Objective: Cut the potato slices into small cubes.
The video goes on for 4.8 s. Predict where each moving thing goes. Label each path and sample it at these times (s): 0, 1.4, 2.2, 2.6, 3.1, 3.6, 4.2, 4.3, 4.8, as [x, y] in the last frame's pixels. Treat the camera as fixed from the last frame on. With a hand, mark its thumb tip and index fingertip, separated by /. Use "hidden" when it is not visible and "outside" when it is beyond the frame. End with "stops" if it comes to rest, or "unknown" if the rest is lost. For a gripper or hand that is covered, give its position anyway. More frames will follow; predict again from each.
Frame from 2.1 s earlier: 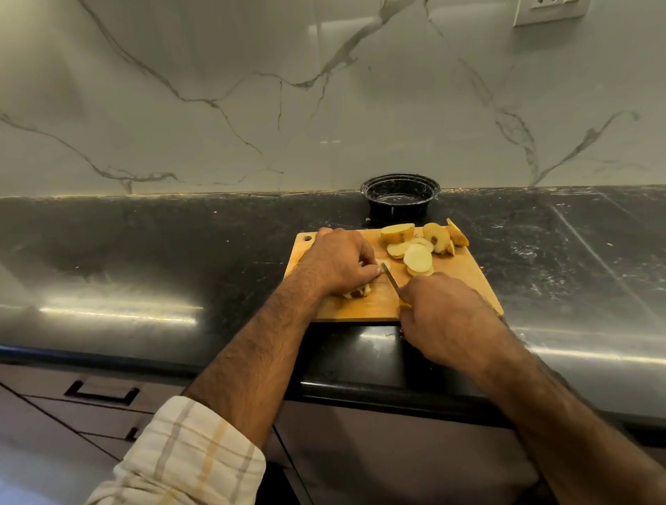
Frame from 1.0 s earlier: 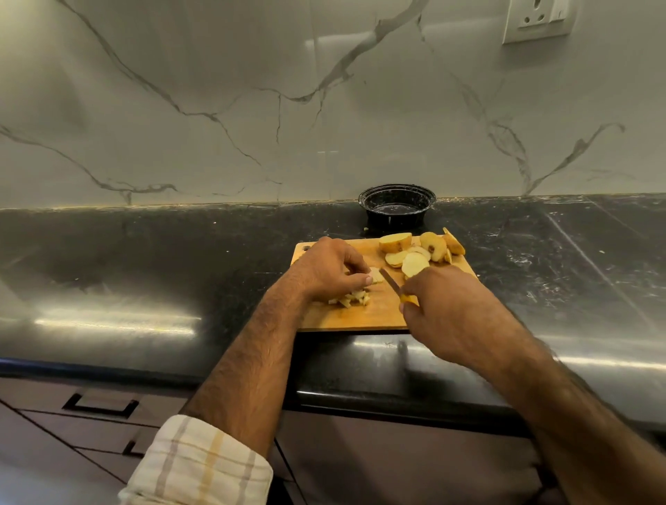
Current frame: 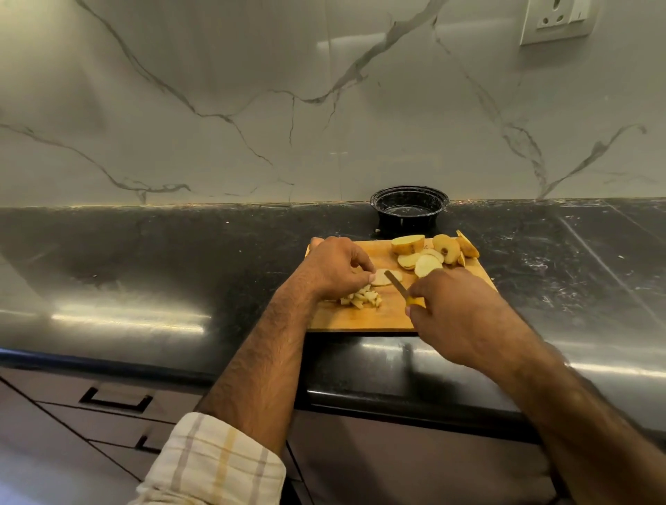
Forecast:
small knife with yellow handle: [405, 294] [380, 289] [419, 296] [401, 292] [399, 283] [388, 283] [402, 275] [388, 282] [375, 276]
pile of small potato cubes: [360, 297] [360, 297] [360, 297] [360, 297] [360, 297] [360, 297] [360, 297] [360, 297] [341, 281]
left hand: [374, 274]/[374, 273] [369, 275]/[368, 274] [361, 254]/[364, 258] [347, 256]/[351, 256] [352, 243]/[354, 247] [349, 253]/[363, 251] [337, 240]/[346, 236] [326, 243]/[330, 236] [332, 245]/[339, 244]
right hand: [407, 301]/[405, 294] [380, 294]/[380, 285] [422, 301]/[421, 294] [400, 290]/[401, 279] [402, 282]/[400, 280] [394, 280]/[391, 272] [402, 275]/[404, 270] [392, 280]/[393, 272] [379, 275]/[379, 265]

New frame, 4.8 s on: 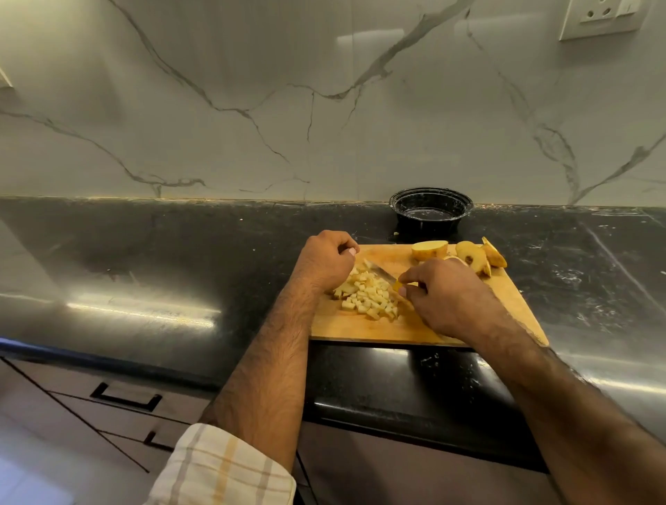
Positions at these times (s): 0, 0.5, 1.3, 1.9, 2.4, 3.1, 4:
small knife with yellow handle: [395, 283] [448, 270] [489, 275] [445, 299] [432, 297] [421, 287] [417, 292]
round potato slice: hidden hidden [463, 276] [419, 290] [412, 290] stops
pile of small potato cubes: [366, 293] [390, 311] stops
left hand: [350, 248]/[357, 247] [381, 254]/[381, 254] [439, 283]/[437, 272] [412, 287]/[406, 277] [416, 290]/[411, 278] [413, 290]/[412, 282] [407, 288]/[407, 282]
right hand: [401, 283]/[400, 272] [459, 277]/[457, 264] [489, 290]/[496, 271] [452, 310]/[455, 313] [435, 308]/[434, 295] [423, 306]/[421, 295] [419, 313]/[417, 299]

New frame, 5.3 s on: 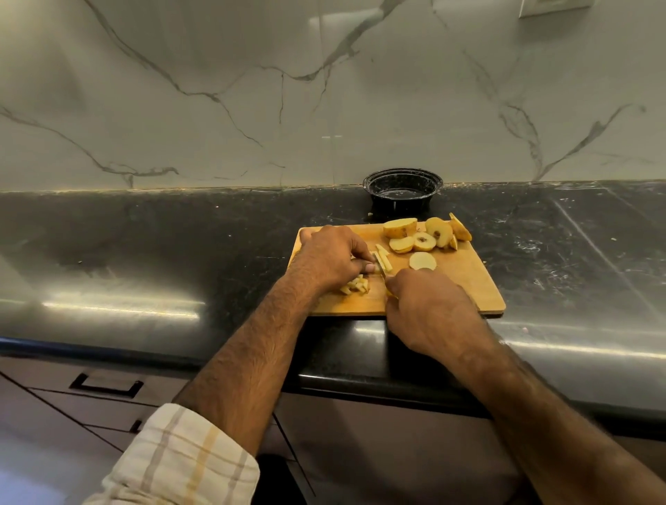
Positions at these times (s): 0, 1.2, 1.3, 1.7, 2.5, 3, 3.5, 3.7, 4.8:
small knife with yellow handle: [386, 279] [415, 278] [420, 280] [426, 278] [436, 287] [434, 285] [426, 287] [441, 281] [419, 280]
left hand: [374, 263]/[371, 260] [367, 249]/[367, 251] [372, 242]/[372, 243] [383, 245]/[382, 246] [387, 253]/[401, 255] [402, 274]/[386, 253] [392, 269]/[375, 244] [384, 270]/[382, 245] [389, 264]/[389, 257]
right hand: [389, 302]/[388, 288] [418, 284]/[414, 279] [422, 284]/[421, 274] [428, 286]/[424, 270] [439, 288]/[437, 283] [436, 286]/[432, 277] [427, 288]/[424, 276] [444, 283]/[440, 273] [422, 283]/[422, 275]

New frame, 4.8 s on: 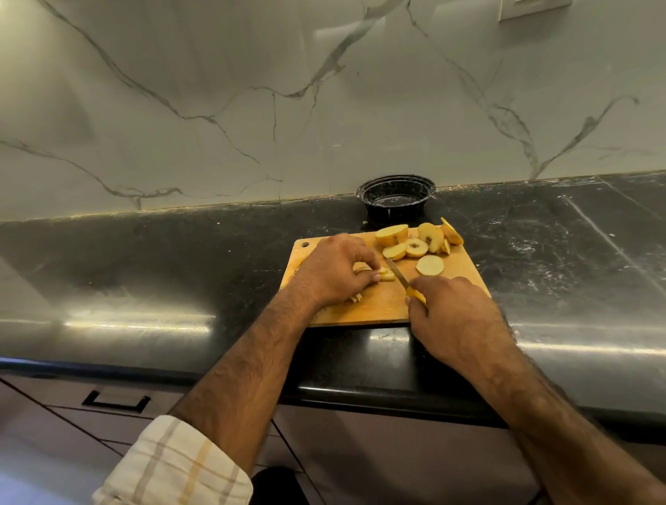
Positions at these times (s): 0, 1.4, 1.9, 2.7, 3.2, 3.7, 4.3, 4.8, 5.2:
small knife with yellow handle: [408, 287] [401, 288] [388, 281] [396, 282] [373, 275] [391, 289] [369, 279] [368, 286] [362, 283]
round potato slice: [379, 273] [379, 272] [370, 273] stops
left hand: [380, 272]/[380, 266] [381, 273]/[372, 264] [375, 271]/[374, 263] [370, 270]/[367, 259] [367, 272]/[371, 270] [364, 270]/[360, 261] [363, 270]/[362, 271] [354, 271]/[352, 268] [356, 271]/[354, 275]
right hand: [410, 290]/[411, 283] [399, 296]/[403, 288] [390, 287]/[392, 278] [397, 289]/[399, 281] [378, 292]/[379, 287] [390, 297]/[394, 290] [372, 303]/[373, 290] [368, 296]/[369, 282] [362, 298]/[366, 288]

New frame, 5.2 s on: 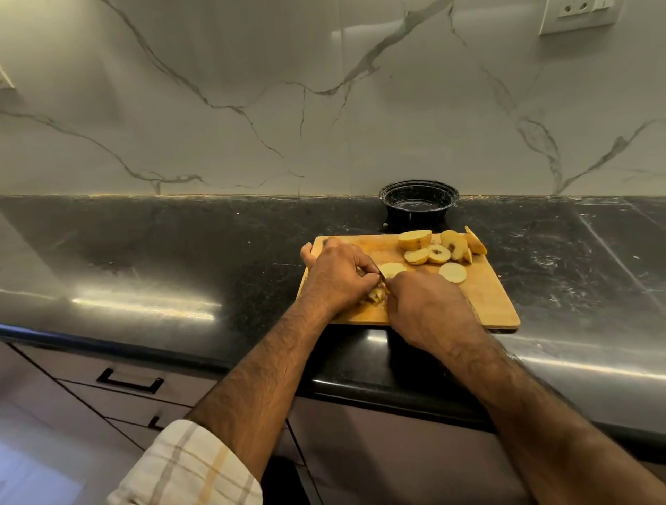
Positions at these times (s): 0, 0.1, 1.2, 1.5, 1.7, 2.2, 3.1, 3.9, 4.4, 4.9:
small knife with yellow handle: [386, 284] [389, 288] [414, 275] [397, 269] [392, 266] [417, 281] [455, 269] [440, 271] [443, 255] [429, 238]
thick potato piece with skin: [414, 239] [414, 239] [414, 239] [414, 239] [414, 239] [414, 239] [420, 238] [409, 241] [399, 241] [400, 240]
pile of small potato cubes: [374, 294] [374, 294] [363, 280] [359, 279] [359, 279] [375, 278] [363, 280] stops
left hand: [378, 272]/[376, 276] [379, 273]/[375, 274] [351, 244]/[355, 243] [336, 225]/[346, 238] [349, 230]/[351, 240] [405, 291]/[389, 268] [423, 238]/[416, 230] [426, 234]/[419, 227] [396, 243]/[394, 229] [404, 239]/[397, 221]
right hand: [386, 299]/[389, 289] [394, 310]/[395, 300] [415, 279]/[417, 272] [402, 271]/[400, 260] [400, 273]/[400, 256] [422, 292]/[427, 282] [460, 273]/[467, 273] [441, 270]/[450, 272] [447, 263]/[456, 256] [430, 245]/[440, 241]

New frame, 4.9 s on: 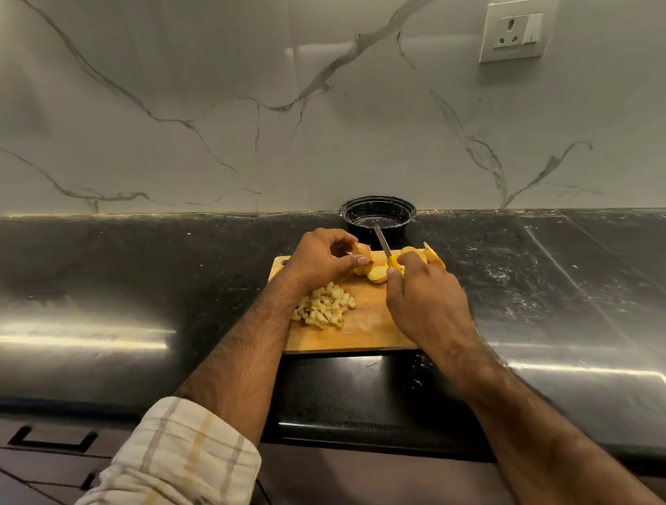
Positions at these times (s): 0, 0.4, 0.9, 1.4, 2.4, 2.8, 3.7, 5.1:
small knife with yellow handle: [390, 257] [378, 263] [376, 268] [369, 283] [376, 281] [380, 287] [405, 300] [400, 332]
thick potato piece with skin: [362, 259] [363, 260] [363, 261] [354, 264] [352, 276] [351, 276] [373, 303] [380, 306]
left hand: [366, 258]/[357, 240] [361, 255]/[357, 238] [360, 256]/[355, 243] [349, 252]/[354, 242] [361, 284]/[354, 266] [358, 281]/[348, 254] [383, 316]/[377, 283] [386, 312]/[384, 297]
right hand: [392, 265]/[401, 260] [380, 269]/[386, 273] [379, 273]/[387, 282] [374, 300]/[376, 302] [378, 291]/[386, 297] [384, 295]/[392, 306] [410, 302]/[417, 315] [406, 365]/[402, 352]

